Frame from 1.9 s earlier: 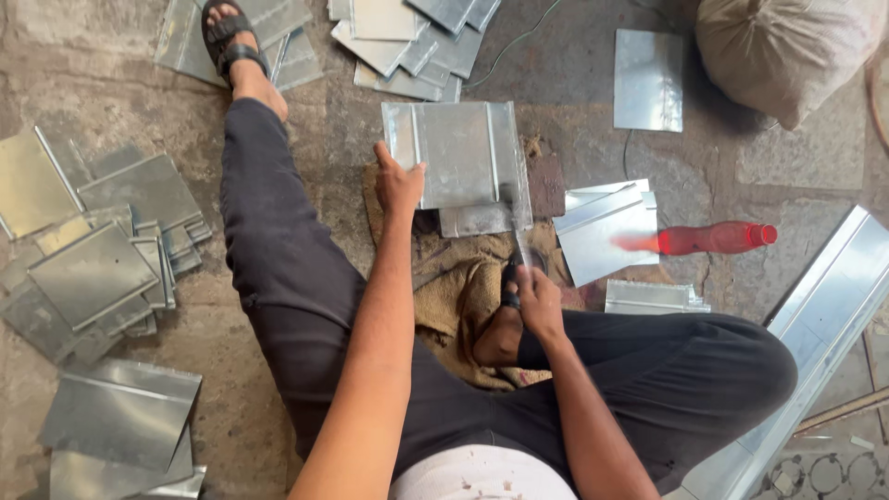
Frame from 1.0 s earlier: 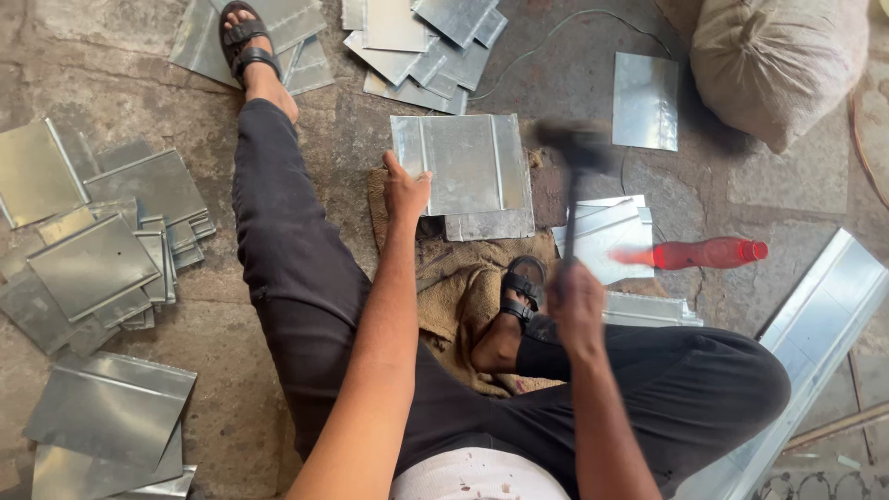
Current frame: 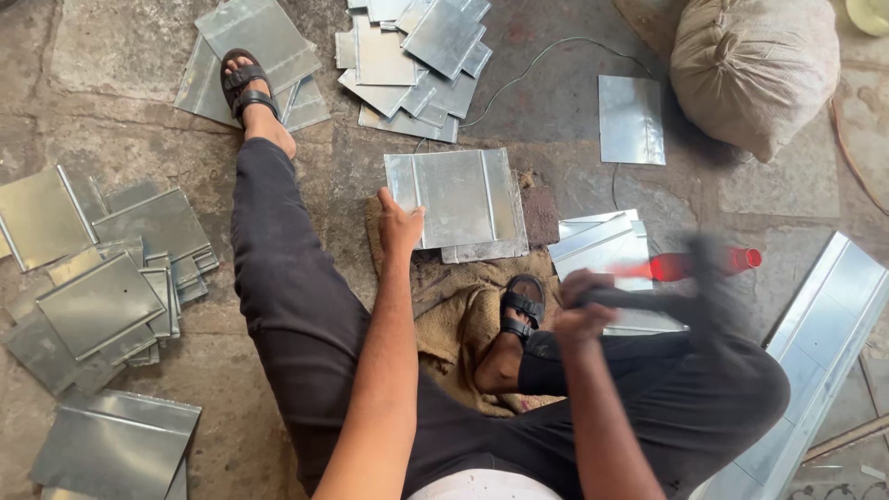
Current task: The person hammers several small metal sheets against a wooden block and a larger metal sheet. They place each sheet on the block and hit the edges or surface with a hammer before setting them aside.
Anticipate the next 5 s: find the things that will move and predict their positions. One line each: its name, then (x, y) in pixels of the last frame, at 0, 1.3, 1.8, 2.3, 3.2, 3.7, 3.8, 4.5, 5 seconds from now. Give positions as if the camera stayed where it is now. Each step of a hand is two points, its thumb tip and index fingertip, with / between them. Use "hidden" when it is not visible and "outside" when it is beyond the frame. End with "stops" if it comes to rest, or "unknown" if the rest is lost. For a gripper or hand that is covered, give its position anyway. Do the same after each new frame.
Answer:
ball-peen hammer: (667, 304) (764, 334) (739, 201) (531, 213) (753, 180) (535, 198) (609, 171) (631, 169) (520, 221)
small ridged metal sheet: (449, 199) (453, 207) (454, 210) (457, 207) (457, 210) (462, 214) stops
left hand: (422, 206)/(388, 189) (421, 217)/(386, 197) (423, 218)/(386, 197) (426, 218)/(387, 196) (426, 222)/(391, 202) stops
right hand: (597, 307)/(578, 289) (638, 314)/(619, 288) (671, 278)/(636, 270) (546, 263)/(538, 285) (663, 258)/(636, 257) (554, 253)/(548, 266) (597, 251)/(583, 264) (614, 257)/(593, 269) (534, 264)/(527, 279)

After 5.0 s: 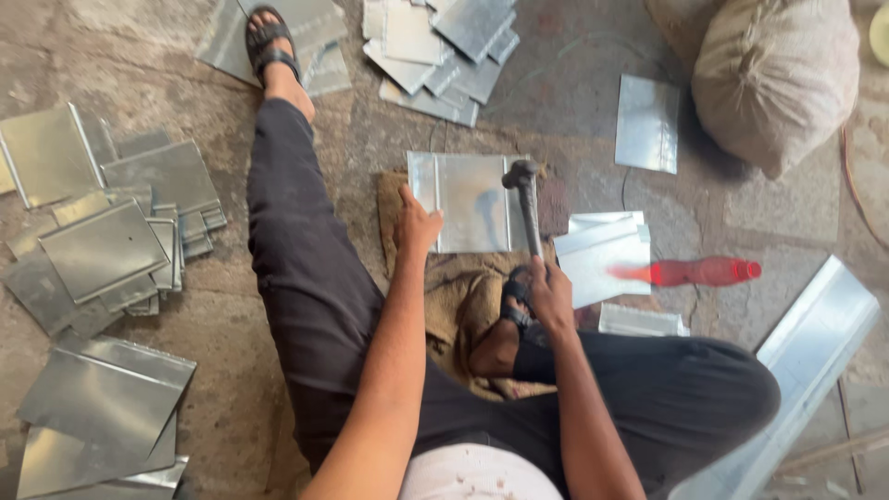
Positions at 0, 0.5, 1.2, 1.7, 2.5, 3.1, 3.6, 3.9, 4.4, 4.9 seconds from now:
ball-peen hammer: (529, 212) (644, 224) (601, 218) (744, 202) (668, 261) (683, 206) (659, 158) (598, 193) (674, 203) (531, 219)
right hand: (539, 256)/(530, 270) (593, 254)/(575, 244) (572, 246)/(559, 245) (637, 245)/(609, 234) (596, 263)/(576, 251) (607, 253)/(580, 251) (614, 237)/(592, 249) (567, 239)/(556, 247) (611, 267)/(586, 265) (536, 275)/(525, 291)

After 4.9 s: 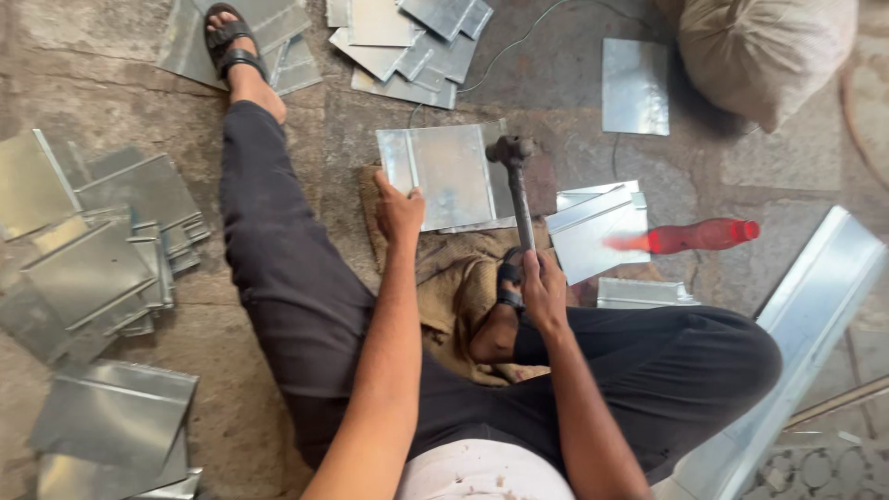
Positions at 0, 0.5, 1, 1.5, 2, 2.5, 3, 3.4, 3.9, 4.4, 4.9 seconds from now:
ball-peen hammer: (520, 199) (539, 219) (617, 241) (617, 225) (547, 223) (559, 214) (544, 230) (539, 228) (593, 220) (542, 218) (533, 239)
small ridged metal sheet: (444, 178) (449, 176) (447, 174) (446, 170) (446, 168) (463, 126) (440, 195) (440, 182) (450, 170) stops
left hand: (416, 189)/(382, 170) (415, 190)/(381, 170) (414, 190)/(381, 171) (414, 183)/(380, 166) (413, 180)/(376, 161) (416, 157)/(410, 147) (382, 192)/(412, 180) (432, 177)/(427, 153) (469, 156)/(472, 127) (467, 152)/(474, 133) (469, 152)/(465, 129)
right hand: (530, 256)/(521, 272) (540, 249)/(529, 261) (577, 275)/(557, 269) (585, 280)/(563, 278) (537, 274)/(530, 283) (556, 244)/(538, 260) (569, 234)/(531, 251) (543, 238)/(523, 254) (562, 263)/(552, 268) (553, 258)/(540, 281) (539, 271)/(531, 287)

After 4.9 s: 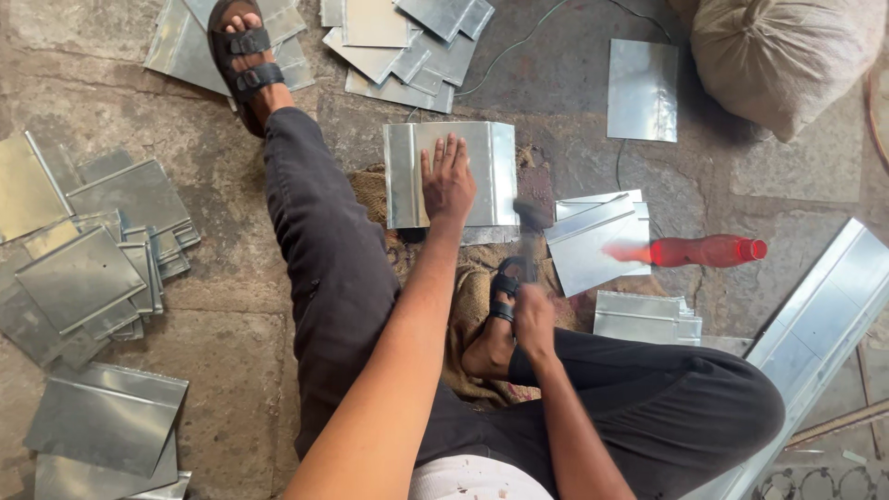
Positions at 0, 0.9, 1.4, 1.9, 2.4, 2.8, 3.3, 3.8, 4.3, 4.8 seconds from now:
ball-peen hammer: (529, 250) (612, 210) (535, 217) (628, 284) (783, 323) (565, 178) (518, 223) (745, 300) (695, 168) (571, 171)
small ridged metal sheet: (450, 175) (452, 172) (458, 170) (453, 185) (454, 187) (455, 186) (451, 201) stops
left hand: (467, 158)/(463, 133) (463, 161)/(469, 134) (460, 161)/(467, 131) (465, 181)/(466, 153) (463, 185)/(467, 157) (467, 182)/(469, 156) (466, 200)/(467, 174) (461, 191)/(462, 171) (465, 190)/(464, 173) (467, 195)/(466, 174)
right hand: (534, 284)/(526, 299) (606, 283)/(581, 292) (543, 259)/(535, 278) (586, 294)/(574, 279) (677, 320)/(650, 285) (575, 235)/(563, 256) (550, 246)/(539, 269) (645, 283)/(625, 254) (642, 232)/(610, 224) (561, 224)/(547, 238)

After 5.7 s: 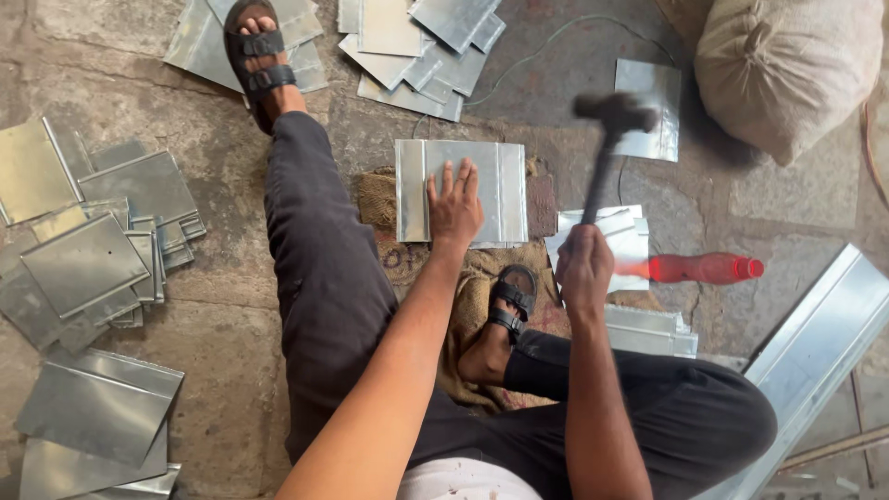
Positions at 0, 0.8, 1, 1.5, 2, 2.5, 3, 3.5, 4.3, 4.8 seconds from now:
ball-peen hammer: (600, 167) (552, 248) (562, 219) (547, 233) (547, 243) (525, 260) (563, 224) (524, 209) (546, 249) (538, 247)
small ridged metal sheet: (461, 192) (462, 186) (462, 185) (462, 184) (462, 183) (460, 184) (461, 208) (460, 205) (439, 179) (426, 154)
left hand: (475, 191)/(474, 161) (472, 183)/(475, 153) (473, 183)/(475, 153) (474, 182)/(475, 151) (472, 178)/(475, 148) (474, 185)/(473, 150) (474, 205)/(472, 175) (473, 203)/(472, 172) (453, 168)/(409, 115) (388, 143)/(374, 138)
right hand: (584, 235)/(567, 250) (549, 276)/(536, 284) (568, 274)/(553, 289) (552, 286)/(539, 302) (550, 291)/(540, 309) (534, 291)/(526, 310) (561, 258)/(543, 264) (538, 235)/(538, 247) (522, 272)/(524, 286) (507, 262)/(505, 281)

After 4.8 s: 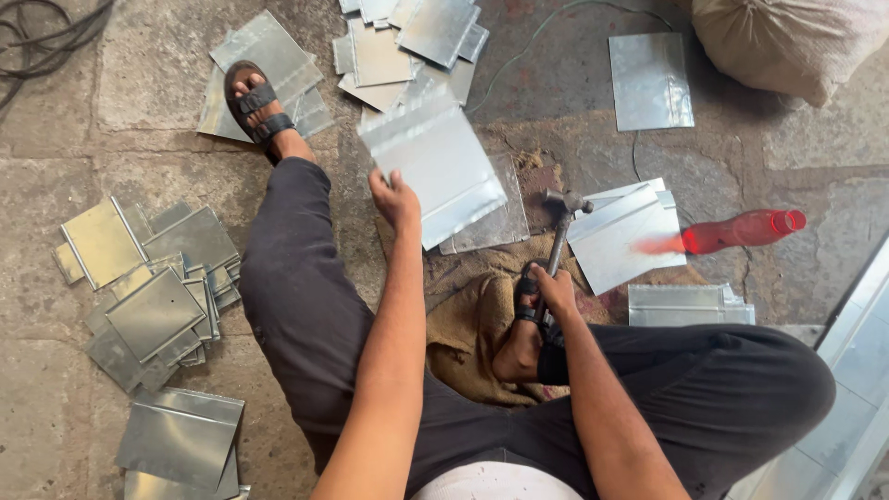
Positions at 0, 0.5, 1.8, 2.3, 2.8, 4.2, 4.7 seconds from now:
ball-peen hammer: (560, 237) (549, 219) (549, 221) (570, 193) (571, 213) (564, 220) (540, 190)
small ridged metal sheet: (432, 167) (410, 210) (442, 200) (431, 189) (440, 179) (440, 187) (440, 190)
left hand: (394, 163)/(382, 161) (412, 170)/(426, 151) (388, 202)/(380, 187) (401, 194)/(366, 184) (407, 189)/(372, 175) stops
right hand: (530, 257)/(532, 277) (536, 252)/(552, 236) (540, 227)/(550, 227) (564, 235)/(561, 234) (575, 263)/(558, 280) (563, 244)/(553, 255) (547, 222)/(541, 247)

